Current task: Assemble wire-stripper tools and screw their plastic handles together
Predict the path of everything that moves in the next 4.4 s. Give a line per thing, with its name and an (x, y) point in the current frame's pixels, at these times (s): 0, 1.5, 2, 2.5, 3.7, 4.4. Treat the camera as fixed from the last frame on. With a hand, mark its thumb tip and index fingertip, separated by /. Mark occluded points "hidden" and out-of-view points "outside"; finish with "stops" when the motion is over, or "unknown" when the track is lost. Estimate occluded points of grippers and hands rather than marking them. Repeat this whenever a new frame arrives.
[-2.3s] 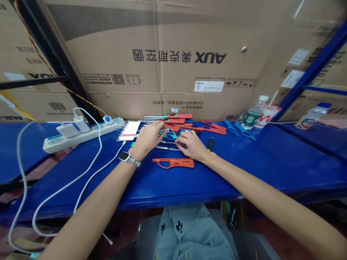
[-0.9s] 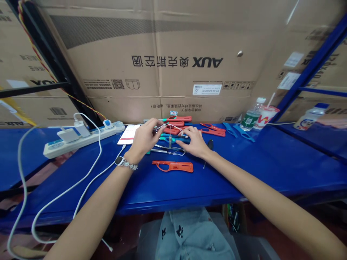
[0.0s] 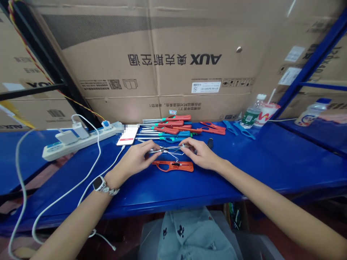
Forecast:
metal tube with wired igniter assembly: (170, 150) (176, 156) (173, 156) (173, 156) (172, 155) (174, 156)
left hand: (160, 152)/(160, 152) (177, 169)/(179, 169) (171, 169)/(177, 171) (170, 167)/(173, 173) (168, 171)/(174, 176) (174, 166)/(174, 168)
right hand: (181, 149)/(179, 147) (181, 159)/(176, 153) (182, 158)/(176, 154) (182, 158)/(176, 154) (179, 156)/(174, 153) (180, 160)/(178, 157)

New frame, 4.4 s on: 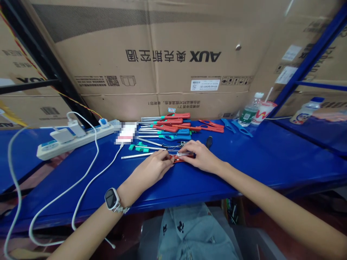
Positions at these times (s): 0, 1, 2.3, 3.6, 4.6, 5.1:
red handle shell with trigger guard: (181, 160) (178, 160) (173, 159) (171, 163) (170, 161) (172, 158)
metal tube with wired igniter assembly: (174, 155) (174, 154) (169, 155) (166, 160) (163, 160) (165, 156)
left hand: (174, 164)/(174, 166) (173, 164)/(174, 157) (164, 157)/(168, 158) (160, 163)/(162, 166) (157, 160)/(159, 162) (158, 157)/(160, 160)
right hand: (180, 158)/(178, 155) (183, 161)/(177, 157) (183, 161)/(178, 156) (172, 161)/(170, 163) (169, 159)/(171, 161) (171, 157)/(172, 160)

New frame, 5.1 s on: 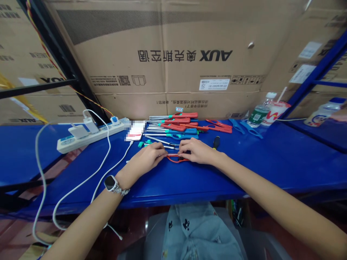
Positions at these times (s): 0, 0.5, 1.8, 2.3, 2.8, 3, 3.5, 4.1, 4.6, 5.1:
left hand: (166, 155)/(168, 158) (167, 158)/(168, 157) (175, 154)/(178, 157) (174, 157)/(176, 159) (175, 157)/(176, 161) (175, 158)/(176, 160) (169, 162)/(173, 160) stops

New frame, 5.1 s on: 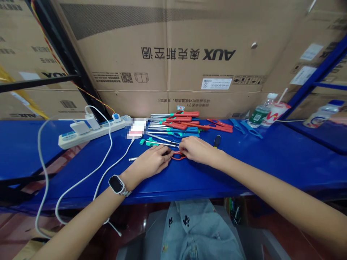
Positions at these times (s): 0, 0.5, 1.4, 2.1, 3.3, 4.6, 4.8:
left hand: (171, 159)/(175, 156) (171, 159)/(176, 155) (171, 159)/(175, 156) (171, 159)/(176, 156) (180, 159)/(180, 159) (166, 150)/(170, 151) (166, 148)/(171, 151)

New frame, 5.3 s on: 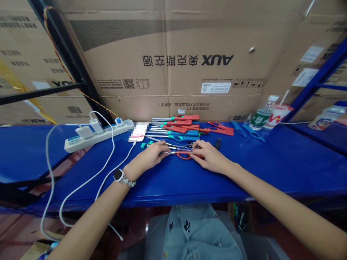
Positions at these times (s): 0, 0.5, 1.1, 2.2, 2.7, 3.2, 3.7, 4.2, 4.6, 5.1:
metal tube with wired igniter assembly: (173, 152) (173, 152) (181, 151) (177, 153) stops
red handle cover half: hidden hidden hidden (188, 138) (204, 133) (201, 139) (211, 139) stops
small green plastic trigger: hidden hidden hidden hidden hidden hidden (150, 147) (148, 143) (173, 133) (185, 138)
left hand: (168, 152)/(171, 155) (168, 155)/(171, 153) (183, 143)/(184, 144) (184, 139)/(184, 143) (176, 135)/(176, 136) (167, 131)/(167, 135) (146, 149)/(150, 148) (144, 145)/(148, 143) (173, 142)/(173, 130) (188, 141)/(186, 140)
right hand: (190, 155)/(189, 158) (191, 155)/(187, 155) (198, 145)/(194, 145) (197, 144)/(192, 136) (209, 138)/(207, 135) (210, 141)/(201, 137) (162, 146)/(160, 146) (152, 139)/(153, 141) (170, 134)/(173, 134) (186, 138)/(186, 138)

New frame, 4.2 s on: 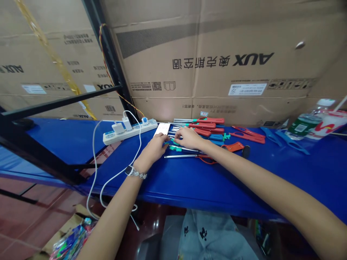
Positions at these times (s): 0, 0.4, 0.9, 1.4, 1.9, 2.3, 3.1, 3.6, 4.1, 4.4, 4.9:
small green plastic trigger: (171, 142) (199, 135) (211, 141) (213, 145) (211, 143) (210, 144) (210, 145) (213, 149) (209, 157) stops
left hand: (167, 144)/(171, 142) (199, 144)/(199, 132) (214, 144)/(212, 144) (218, 148)/(216, 144) (215, 141)/(207, 140) (215, 139)/(206, 144) (215, 140)/(206, 151) (210, 149)/(213, 149) (206, 155)/(210, 156) stops
right hand: (175, 139)/(176, 141) (197, 136)/(199, 136) (213, 141)/(212, 141) (214, 139)/(218, 143) (212, 143)/(214, 140) (213, 147)/(210, 144) (208, 149)/(210, 151) (214, 146)/(214, 152) (218, 155)/(215, 152) (216, 156)/(214, 152) (216, 156)/(214, 155)

